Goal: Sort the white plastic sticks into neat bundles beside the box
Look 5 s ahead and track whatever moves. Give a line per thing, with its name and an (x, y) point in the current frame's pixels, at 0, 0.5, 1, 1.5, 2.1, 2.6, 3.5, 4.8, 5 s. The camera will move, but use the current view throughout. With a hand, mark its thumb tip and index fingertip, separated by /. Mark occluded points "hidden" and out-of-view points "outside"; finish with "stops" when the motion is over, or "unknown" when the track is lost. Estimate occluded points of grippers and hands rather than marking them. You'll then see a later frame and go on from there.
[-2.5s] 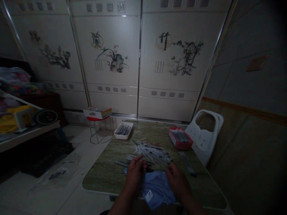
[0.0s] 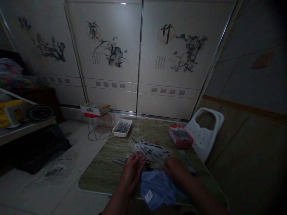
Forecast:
white plastic pen barrel: (134, 149) (132, 151) (133, 156) (134, 156) (133, 154) (133, 153) (137, 156) stops
left hand: (139, 157)/(138, 153) (140, 158)/(138, 156) (145, 160)/(144, 158) (145, 160)/(145, 157) (141, 158)/(138, 157) (141, 158)/(138, 157) (145, 160)/(143, 158) (140, 157)/(138, 155) (142, 158)/(140, 157)
right hand: (168, 167)/(167, 167) (164, 169)/(163, 165) (163, 164)/(163, 163) (154, 165)/(154, 166) (164, 174)/(162, 175) (165, 175)/(163, 176) (154, 163)/(153, 163) (155, 168)/(154, 170) (154, 170)/(152, 170)

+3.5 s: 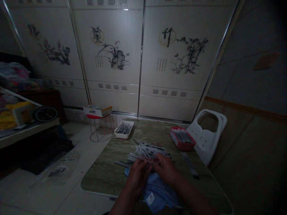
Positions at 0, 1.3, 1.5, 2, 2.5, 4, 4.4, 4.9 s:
left hand: (147, 161)/(145, 160) (142, 158)/(140, 156) (144, 159)/(141, 158) (145, 159)/(142, 158) (145, 159)/(143, 159) (147, 159)/(146, 159) stops
right hand: (156, 165)/(154, 164) (157, 170)/(155, 171) (156, 172)/(154, 172) (157, 165)/(155, 163) (154, 161)/(154, 159) (152, 160)/(152, 159) (152, 159)/(152, 162) (153, 158)/(153, 164)

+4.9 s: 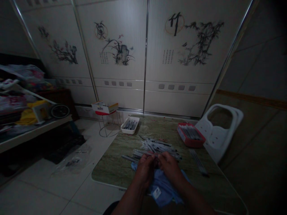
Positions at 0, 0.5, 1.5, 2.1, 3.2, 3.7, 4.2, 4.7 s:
white plastic pen barrel: (149, 154) (149, 154) (151, 155) (152, 156) (160, 158) (157, 160) (147, 154) (148, 155)
left hand: (154, 156)/(153, 154) (153, 155)/(153, 154) (154, 156)/(155, 154) (155, 156)/(156, 155) (160, 155)/(164, 155) (166, 159)/(169, 156) (149, 154)/(145, 151) unknown
right hand: (159, 154)/(159, 160) (160, 152)/(159, 161) (161, 155)/(161, 163) (162, 154)/(162, 163) (170, 155)/(168, 163) (172, 156)/(170, 160) (184, 156)/(182, 158) (184, 156)/(183, 158)

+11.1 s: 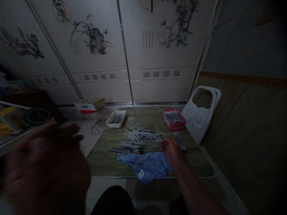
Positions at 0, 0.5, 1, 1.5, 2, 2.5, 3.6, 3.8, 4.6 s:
white plastic pen barrel: hidden (134, 144) (128, 143) hidden hidden hidden hidden hidden hidden
white plastic pen barrel: hidden hidden hidden hidden hidden (135, 137) (141, 139) (143, 139) (145, 143)
right hand: (166, 139)/(166, 140) (166, 138)/(166, 140) (168, 138)/(168, 140) (167, 138)/(167, 139) (167, 137)/(167, 139) (167, 136)/(167, 139) (165, 137)/(165, 139) (165, 137)/(165, 139) (151, 147)/(151, 146)

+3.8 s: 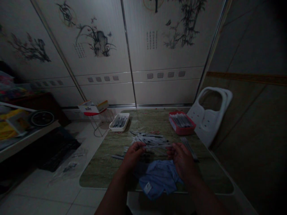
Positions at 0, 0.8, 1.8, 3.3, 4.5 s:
white plastic pen barrel: (148, 146) (151, 150) (152, 150) (184, 133) (192, 149)
left hand: (146, 149)/(145, 146) (144, 146)/(144, 144) (147, 145)/(146, 142) (139, 142)/(138, 139) (129, 142)/(128, 140)
right hand: (173, 144)/(173, 146) (158, 156)/(158, 155) (157, 155)/(157, 156) (189, 141)/(189, 141) (197, 148)/(195, 148)

